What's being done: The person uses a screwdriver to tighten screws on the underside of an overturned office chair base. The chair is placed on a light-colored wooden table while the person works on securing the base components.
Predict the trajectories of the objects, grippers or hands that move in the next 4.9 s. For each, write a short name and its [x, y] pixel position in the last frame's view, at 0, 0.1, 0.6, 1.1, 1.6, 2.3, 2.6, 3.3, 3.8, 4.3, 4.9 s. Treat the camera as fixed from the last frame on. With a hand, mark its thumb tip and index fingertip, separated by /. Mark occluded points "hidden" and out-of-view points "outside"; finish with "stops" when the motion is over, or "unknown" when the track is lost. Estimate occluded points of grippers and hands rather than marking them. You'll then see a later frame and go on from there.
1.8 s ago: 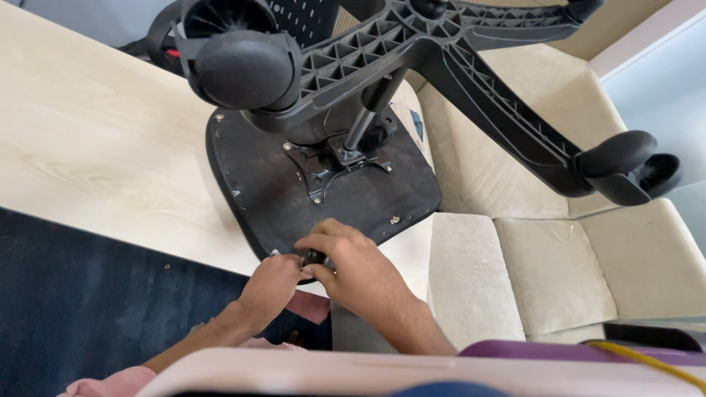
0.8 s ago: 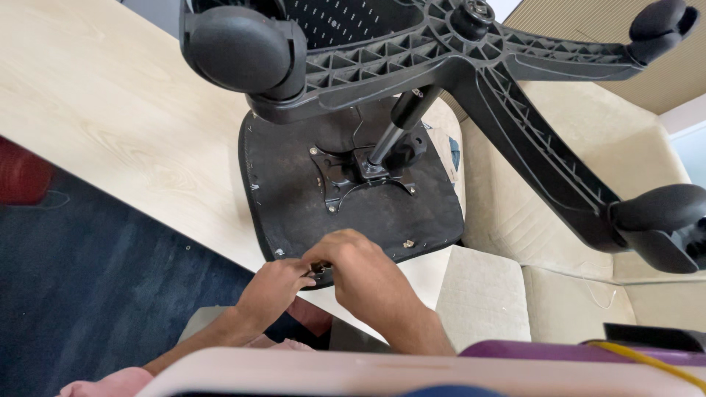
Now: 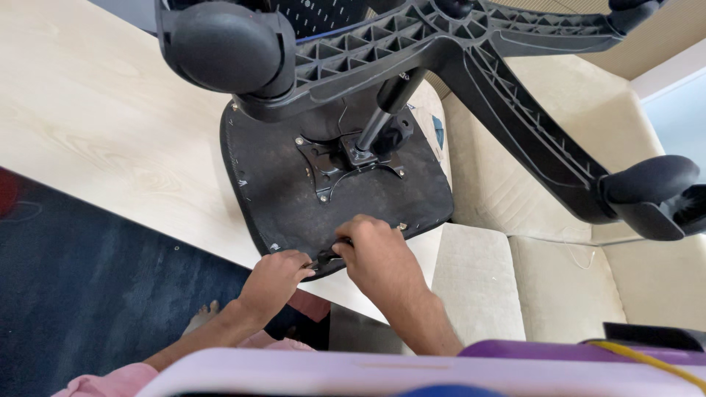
right hand: [337, 246]/[339, 240] [336, 252]/[319, 250] [306, 241]/[329, 209] [328, 256]/[348, 256] [339, 255]/[322, 252] [322, 261]/[326, 239] [330, 249]/[343, 251] [331, 256]/[322, 213] [319, 257]/[330, 225] [316, 240]/[341, 241] [352, 256]/[337, 233]

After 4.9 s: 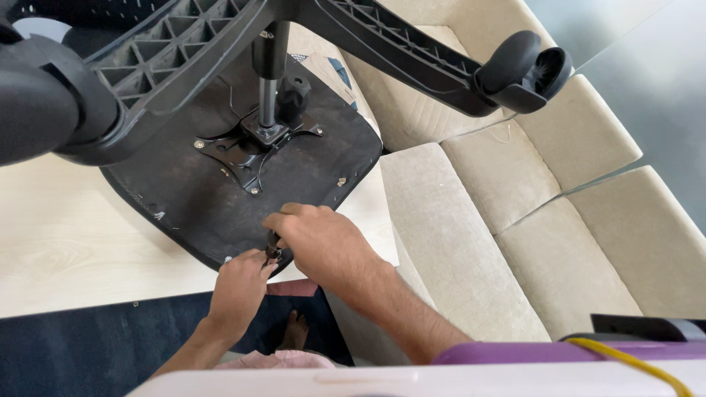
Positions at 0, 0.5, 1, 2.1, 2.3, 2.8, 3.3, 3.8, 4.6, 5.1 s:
black-handled screwdriver: [274, 243] [277, 247] [272, 249] [273, 260] [275, 253] [283, 251] [281, 246] [281, 262] [283, 241] [277, 247]
left hand: [274, 263]/[268, 267] [271, 265]/[270, 262] [272, 267]/[266, 264] [280, 266]/[274, 265] [280, 264]/[275, 262] [284, 263]/[281, 263] [283, 268]/[278, 266] [280, 273]/[284, 272] [288, 259]/[279, 247] [291, 259]/[280, 241]
right hand: [300, 244]/[276, 228] [273, 235]/[298, 235] [260, 232]/[298, 238] [291, 265]/[266, 254] [283, 257]/[270, 240] [294, 255]/[278, 239] [276, 251]/[303, 234] [262, 267]/[254, 227] [268, 262]/[267, 223] [255, 256]/[258, 217]

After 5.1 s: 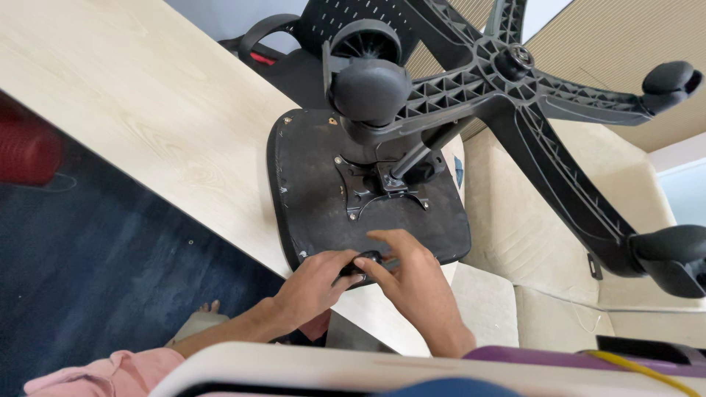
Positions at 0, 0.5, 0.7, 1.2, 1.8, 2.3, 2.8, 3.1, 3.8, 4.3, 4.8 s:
right hand: [357, 258]/[372, 231] [362, 264]/[370, 238] [367, 261]/[370, 240] [363, 266]/[374, 258] [361, 257]/[370, 228] [359, 257]/[359, 239] [353, 255]/[372, 262] [352, 271]/[352, 250] [360, 268]/[372, 260] [372, 267]/[362, 250] [371, 269]/[360, 248]

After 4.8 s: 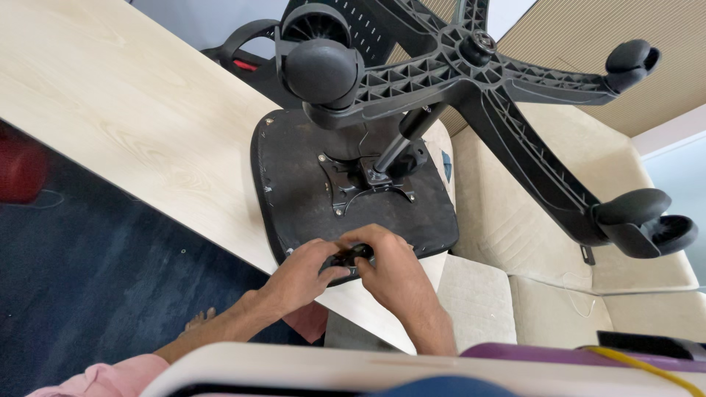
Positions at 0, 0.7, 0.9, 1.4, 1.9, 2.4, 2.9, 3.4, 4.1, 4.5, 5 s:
black-handled screwdriver: [354, 255] [350, 256] [348, 250] [346, 250] [339, 253] [344, 255] [343, 253] [345, 254] [348, 257] [344, 257] [355, 252]
left hand: [351, 275]/[349, 255] [344, 279]/[342, 261] [343, 277]/[338, 255] [343, 276]/[337, 251] [343, 270]/[335, 250] [346, 276]/[338, 251] [347, 268]/[348, 244] [345, 272]/[351, 250] [349, 273]/[347, 250] [348, 268]/[349, 242] [350, 270]/[353, 250]
right hand: [353, 257]/[343, 238] [347, 255]/[340, 242] [345, 253]/[355, 244] [340, 253]/[332, 240] [347, 262]/[320, 248] [342, 249]/[360, 250] [338, 243]/[355, 235] [330, 249]/[330, 229] [355, 234]/[363, 235] [354, 245]/[364, 242] [346, 258]/[345, 232]

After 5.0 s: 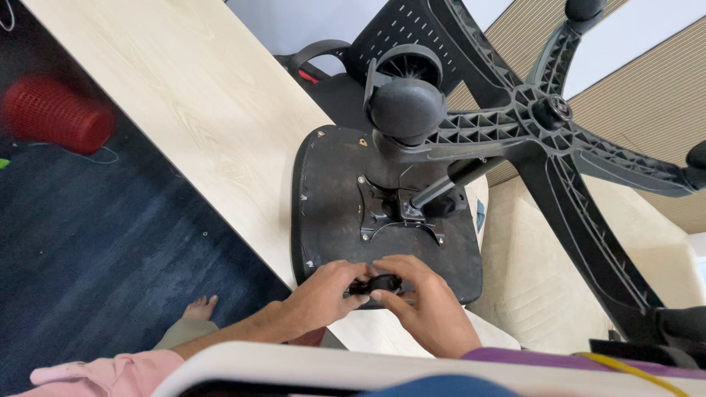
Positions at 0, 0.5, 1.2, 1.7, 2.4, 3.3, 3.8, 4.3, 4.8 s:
black-handled screwdriver: [378, 285] [374, 286] [365, 293] [366, 292] [360, 292] [359, 288] [363, 279] [360, 286] [362, 287]
left hand: [368, 300]/[374, 280] [367, 301]/[373, 282] [364, 307]/[370, 291] [362, 306]/[369, 284] [348, 313]/[355, 289] [356, 303]/[363, 280] [357, 302]/[354, 279] [352, 310]/[359, 277] [352, 303]/[355, 281]
right hand: [371, 291]/[375, 263] [377, 300]/[374, 266] [369, 279]/[389, 315] [365, 305]/[363, 280] [368, 295]/[373, 292] [357, 293]/[352, 266] [356, 292]/[377, 281] [362, 289]/[362, 280] [363, 301]/[352, 267]

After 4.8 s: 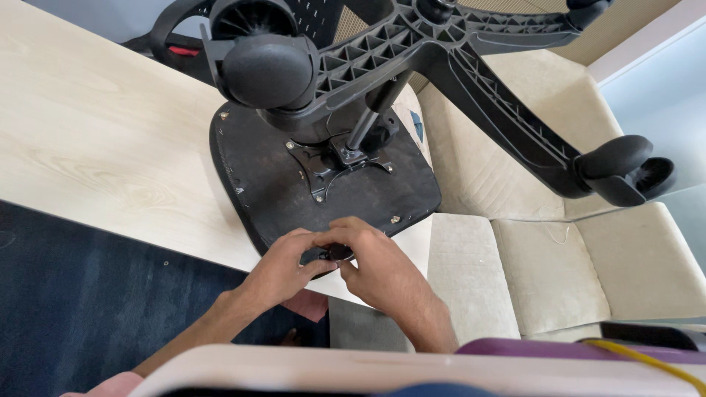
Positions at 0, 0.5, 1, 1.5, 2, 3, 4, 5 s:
left hand: [336, 268]/[331, 247] [345, 271]/[337, 242] [344, 267]/[339, 241] [342, 263]/[339, 244] [344, 264]/[338, 241] [341, 263]/[340, 234] [338, 261]/[334, 236] [343, 260]/[336, 241]
right hand: [340, 265]/[318, 239] [332, 262]/[335, 244] [338, 256]/[351, 234] [340, 263]/[331, 241] [343, 260]/[350, 248] [342, 258]/[336, 235] [332, 259]/[324, 233] [334, 235]/[354, 243]

